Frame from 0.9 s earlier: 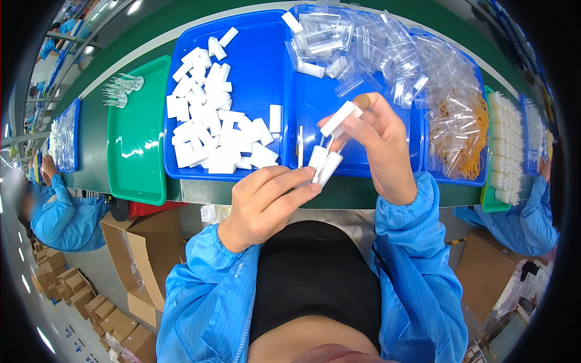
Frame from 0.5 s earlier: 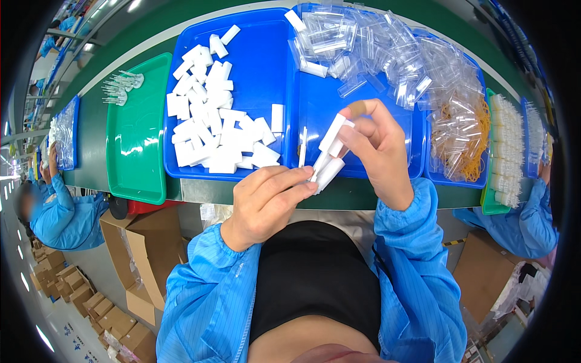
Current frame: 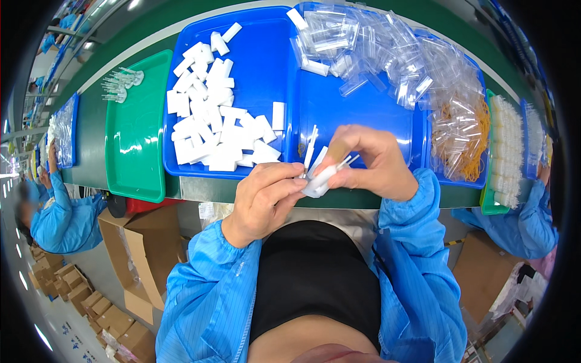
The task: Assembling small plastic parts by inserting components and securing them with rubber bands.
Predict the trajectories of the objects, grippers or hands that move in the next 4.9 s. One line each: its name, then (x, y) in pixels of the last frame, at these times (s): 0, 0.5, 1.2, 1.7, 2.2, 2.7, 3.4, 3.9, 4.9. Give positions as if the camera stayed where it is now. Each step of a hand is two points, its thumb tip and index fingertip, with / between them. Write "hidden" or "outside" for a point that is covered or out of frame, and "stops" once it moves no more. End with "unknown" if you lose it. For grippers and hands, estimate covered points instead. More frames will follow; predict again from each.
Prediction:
pronged plastic holder with white blocks: (316, 174) (246, 153) (256, 148) (280, 156) (264, 166) (231, 141) (279, 153) (292, 154) (316, 147)
white rectangular block: (278, 115) (271, 118) (277, 105) (285, 152) (265, 165) hidden hidden hidden hidden
white rectangular block: hidden hidden (265, 97) (265, 97) (265, 97) (272, 103) (285, 116) (291, 153) (325, 159)
left hand: (307, 189)/(304, 178) (250, 172)/(235, 166) (250, 177)/(252, 164) (277, 188)/(287, 176) (260, 177)/(249, 171) (236, 163)/(224, 155) (272, 184)/(284, 174) (278, 183)/(294, 173) (314, 178)/(309, 157)
right hand: (329, 179)/(328, 155) (269, 123)/(271, 102) (283, 102)/(264, 83) (299, 144)/(286, 130) (275, 177)/(262, 146) (263, 100)/(261, 90) (298, 101)/(287, 87) (304, 146)/(299, 131) (331, 161)/(336, 142)

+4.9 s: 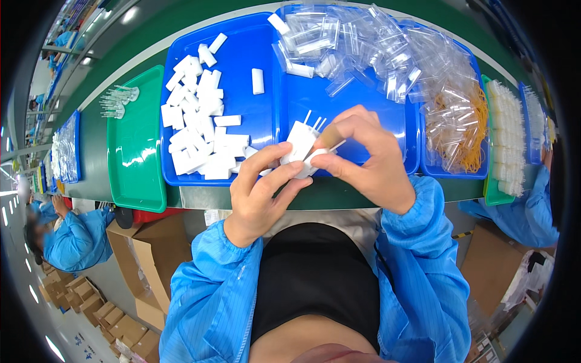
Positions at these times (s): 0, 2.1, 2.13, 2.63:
pronged plastic holder with white blocks: (303, 151) (292, 155) (293, 155) (314, 162)
left hand: (306, 180)/(296, 160) (296, 176)/(284, 153) (295, 176)/(283, 153) (317, 184)/(309, 161)
right hand: (318, 163)/(322, 144) (378, 122)/(365, 110) (378, 126)/(365, 114) (378, 119)/(371, 97)

